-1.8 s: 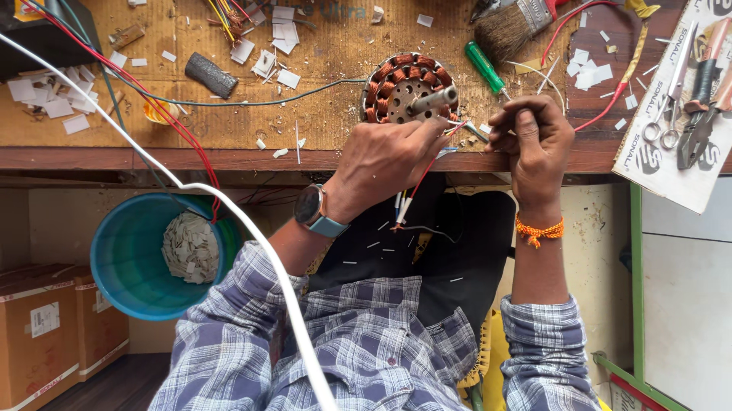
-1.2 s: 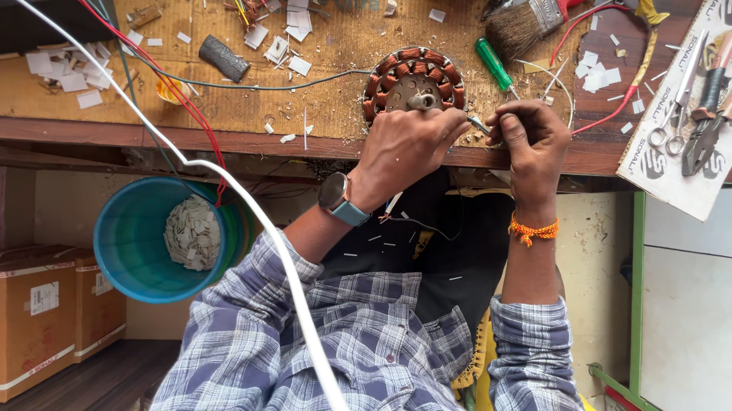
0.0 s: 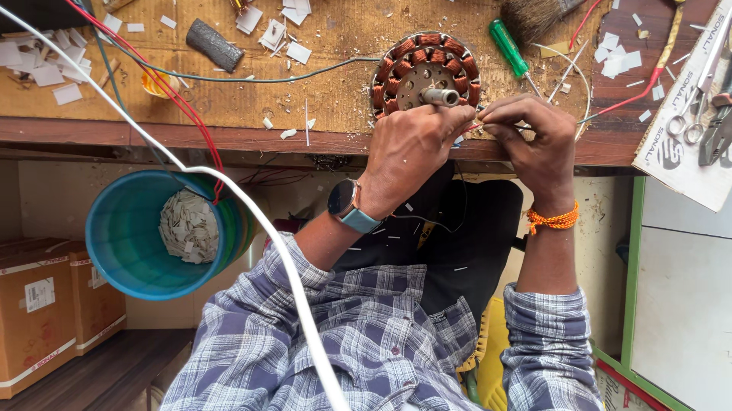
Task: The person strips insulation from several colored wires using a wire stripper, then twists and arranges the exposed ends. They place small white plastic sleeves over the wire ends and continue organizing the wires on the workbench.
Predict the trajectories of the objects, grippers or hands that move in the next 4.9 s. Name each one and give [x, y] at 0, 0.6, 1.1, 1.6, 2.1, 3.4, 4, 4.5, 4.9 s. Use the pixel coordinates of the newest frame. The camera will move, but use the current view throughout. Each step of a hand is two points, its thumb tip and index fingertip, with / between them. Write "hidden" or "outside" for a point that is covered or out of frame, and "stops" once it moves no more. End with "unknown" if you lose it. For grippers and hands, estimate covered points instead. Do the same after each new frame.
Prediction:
bunch of red, yellow and blue wires with white sleeves: [467, 130] [471, 128] [394, 202] [425, 173] [456, 143] [461, 138] stops
yellow-handled stripping tool with red lead: hidden hidden hidden outside [576, 160] [504, 130] stops
right hand: [487, 123]/[490, 116] [481, 119]/[485, 115] [701, 39]/[684, 49] outside [596, 148]/[582, 150] [501, 141]/[503, 141] stops

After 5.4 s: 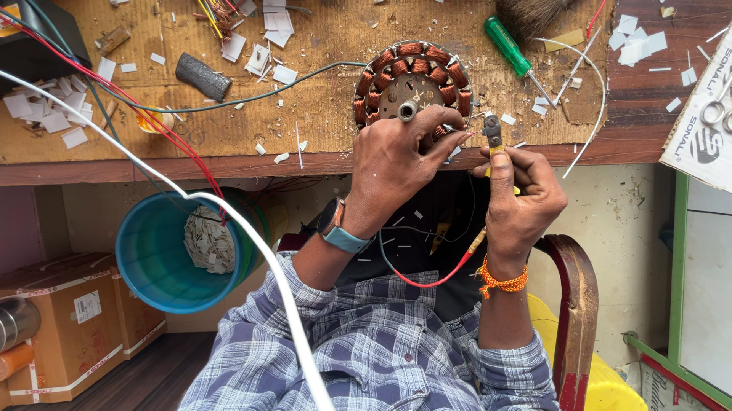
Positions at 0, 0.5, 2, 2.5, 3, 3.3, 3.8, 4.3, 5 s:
bunch of red, yellow and blue wires with white sleeves: [455, 150] [454, 150] [455, 150] [454, 151] [406, 179] stops
yellow-handled stripping tool with red lead: [494, 144] [493, 144] [491, 146] [501, 146] [525, 200] [638, 198] [669, 76] outside outside
left hand: [467, 137]/[458, 121] [465, 136]/[457, 121] [466, 136]/[455, 122] [465, 137]/[456, 122] [382, 167]/[379, 156] [324, 207]/[321, 196] [343, 247]/[343, 239] [345, 237]/[344, 214] [367, 235]/[364, 218]
right hand: [497, 153]/[498, 151] [497, 153]/[498, 151] [495, 153]/[496, 152] [507, 152]/[508, 152] [555, 192]/[551, 177] [654, 209]/[671, 175] [701, 86]/[708, 65] [710, 118]/[710, 113] [471, 242]/[468, 236]

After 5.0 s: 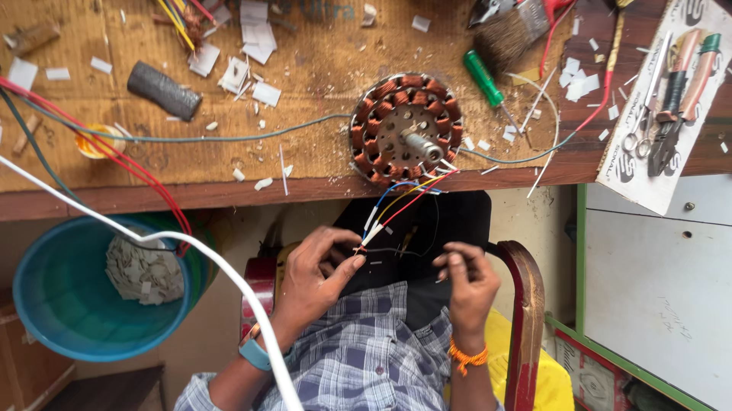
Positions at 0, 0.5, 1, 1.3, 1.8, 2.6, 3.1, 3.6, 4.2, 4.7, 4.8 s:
bunch of red, yellow and blue wires with white sleeves: [396, 203] [395, 200] [388, 200] [386, 199] [386, 200] [381, 203] [382, 204] [380, 203] [384, 206] [395, 198] [395, 198]
left hand: [361, 259]/[356, 241] [345, 255]/[345, 251] [345, 268]/[343, 253] [349, 273]/[346, 263] [343, 268]/[356, 262] [347, 270]/[340, 238] [343, 273]/[336, 251] [351, 263]/[341, 262] [333, 275]/[349, 268] [347, 258]/[343, 223] [356, 259]/[344, 218]
right hand: [452, 254]/[448, 248] [437, 254]/[436, 248] [354, 267]/[360, 261] [355, 261]/[363, 258] [359, 268]/[363, 264] [348, 262]/[356, 261] [348, 260]/[354, 256] [350, 255]/[354, 255] [358, 263]/[352, 271] [347, 285]/[343, 279] [337, 305]/[334, 299]

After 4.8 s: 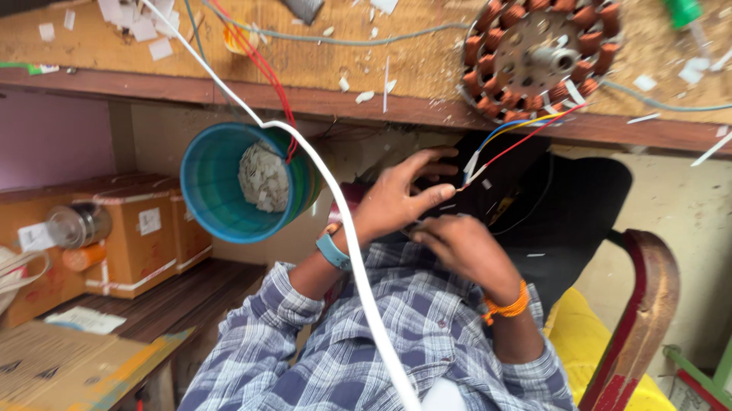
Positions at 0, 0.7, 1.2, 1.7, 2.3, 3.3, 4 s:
bunch of red, yellow and blue wires with white sleeves: [507, 136] [516, 102] [485, 117] [504, 118] [498, 116] [478, 141] [500, 152]
left hand: [448, 193]/[446, 153] [449, 124]/[441, 107] [433, 113]/[438, 87] [440, 132]/[442, 118] [478, 127]/[476, 112] [438, 134]/[451, 135] [452, 191]/[452, 184]
right hand: [419, 238]/[417, 233] [550, 197]/[540, 187] [550, 199]/[540, 188] [683, 2]/outside [557, 121]/[550, 101] [442, 188]/[465, 174] [472, 185]/[485, 182]

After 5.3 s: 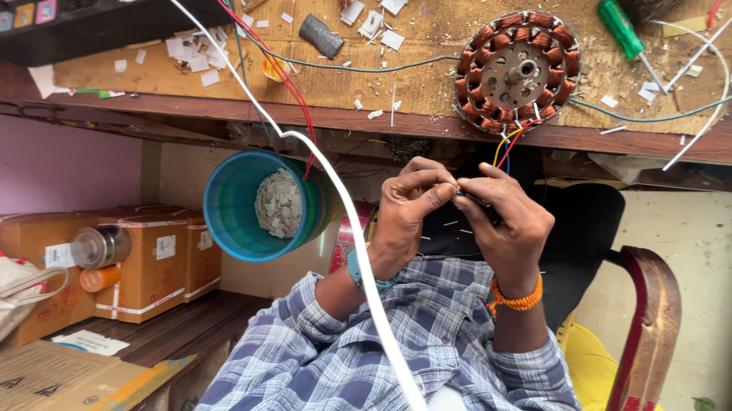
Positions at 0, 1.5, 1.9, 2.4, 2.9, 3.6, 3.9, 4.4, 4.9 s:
bunch of red, yellow and blue wires with white sleeves: [503, 151] [514, 145] [522, 138] [516, 138] [521, 142] [479, 137] [478, 132] [492, 141] [500, 133]
left hand: [449, 193]/[452, 186] [465, 213]/[464, 186] [474, 187]/[471, 181] [472, 197]/[483, 181] [470, 180]/[479, 159] [444, 126]/[450, 118] [441, 123]/[449, 114] [453, 125]/[468, 130] [473, 120]/[486, 117]
right hand: [453, 191]/[465, 178] [475, 189]/[484, 185] [484, 180]/[492, 176] [485, 181]/[493, 179] [497, 172]/[520, 151] [534, 141]/[533, 135] [544, 112]/[547, 107] [525, 109]/[525, 103] [524, 131]/[536, 119]

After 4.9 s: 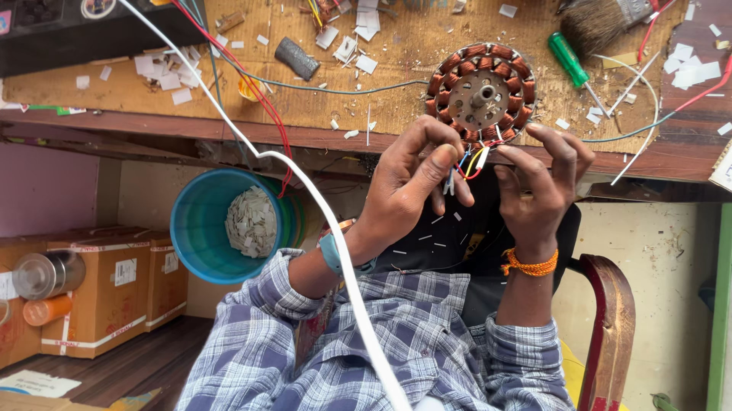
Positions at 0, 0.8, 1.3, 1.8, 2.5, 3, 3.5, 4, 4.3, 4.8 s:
copper-wound fan motor stator: [480, 96] [494, 89] [497, 96] [497, 96] [497, 96] [497, 96] [501, 102] [512, 100] [495, 98] [495, 97]
bunch of red, yellow and blue wires with white sleeves: [470, 163] [467, 163] [454, 165] [474, 172] [516, 197] [487, 184] [430, 161] [445, 98] [413, 118] [384, 138]
left hand: [446, 152]/[458, 149] [424, 147]/[432, 149] [437, 173]/[444, 170] [434, 165]/[444, 167] [499, 222]/[506, 220] [440, 177]/[450, 178] [394, 160]/[390, 157] [473, 155]/[483, 135] [469, 164]/[484, 146] [476, 143]/[487, 126]
right hand: [492, 160]/[502, 150] [524, 135]/[524, 129] [436, 195]/[447, 179] [508, 136]/[513, 134] [507, 208]/[516, 202] [504, 172]/[508, 170] [493, 149]/[506, 133] [488, 145]/[495, 131] [492, 146]/[494, 130] [487, 146]/[488, 124]

